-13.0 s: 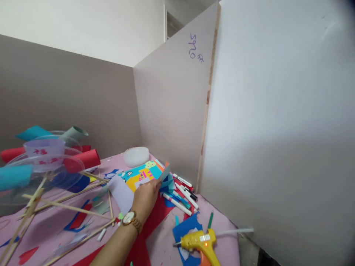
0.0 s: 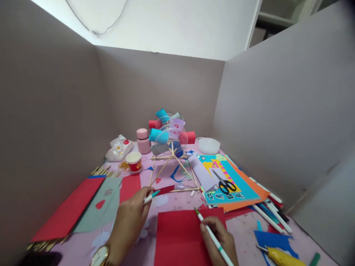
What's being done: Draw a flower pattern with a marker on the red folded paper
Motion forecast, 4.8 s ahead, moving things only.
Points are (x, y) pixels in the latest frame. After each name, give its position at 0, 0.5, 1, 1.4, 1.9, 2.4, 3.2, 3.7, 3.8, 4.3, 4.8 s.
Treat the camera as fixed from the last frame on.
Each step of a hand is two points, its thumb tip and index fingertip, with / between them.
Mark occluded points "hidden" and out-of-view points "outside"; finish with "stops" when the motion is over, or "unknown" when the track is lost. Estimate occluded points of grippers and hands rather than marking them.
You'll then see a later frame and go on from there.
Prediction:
white marker with green tip: (215, 239) (212, 248) outside outside outside (224, 254) (227, 249) (226, 247) (227, 247) (226, 251) (215, 244)
white marker with teal tip: (151, 197) (125, 233) outside outside outside outside (124, 220) (172, 175) (174, 175) (168, 183) (168, 183)
small red paper scrap: (165, 190) (149, 232) outside outside outside outside (145, 224) (176, 184) (179, 188) (177, 193) (177, 193)
left hand: (150, 197)/(154, 194) (132, 230)/(135, 236) outside outside outside outside (131, 222)/(135, 221) (172, 184)/(170, 183) (174, 183)/(171, 182) (154, 197)/(158, 195) (139, 234)/(136, 233)
right hand: (202, 225)/(202, 228) (198, 232)/(198, 232) outside outside outside (210, 236)/(212, 236) (213, 235)/(212, 233) (213, 234)/(211, 233) (212, 234)/(210, 234) (212, 239)/(209, 236) (207, 239)/(203, 227)

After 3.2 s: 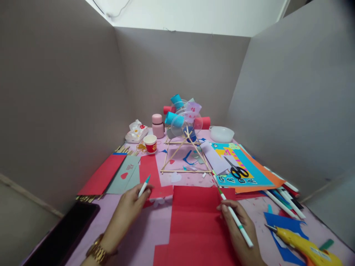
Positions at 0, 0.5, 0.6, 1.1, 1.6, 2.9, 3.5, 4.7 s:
white marker with green tip: (235, 217) (234, 216) (235, 217) (233, 220) (224, 213) (240, 185) (220, 177) (220, 177)
white marker with teal tip: (144, 187) (184, 156) (185, 157) (180, 161) stops
small red paper scrap: (161, 192) (187, 165) (190, 169) stops
large white paper butterfly cutout: (158, 202) (158, 202) (158, 202) (158, 202) (158, 197) (190, 212) (191, 219) (190, 221)
left hand: (150, 187)/(153, 189) (184, 164)/(182, 163) (186, 163)/(183, 162) (169, 171)/(172, 171) (156, 199)/(154, 198) (191, 207)/(190, 214) (189, 215)/(191, 213) (187, 218)/(191, 219)
right hand: (223, 206)/(221, 205) (223, 205)/(220, 205) (222, 204)/(219, 206) (221, 209)/(218, 208) (216, 209)/(213, 200) (243, 182)/(232, 173) (202, 203)/(198, 198) (193, 211)/(198, 221)

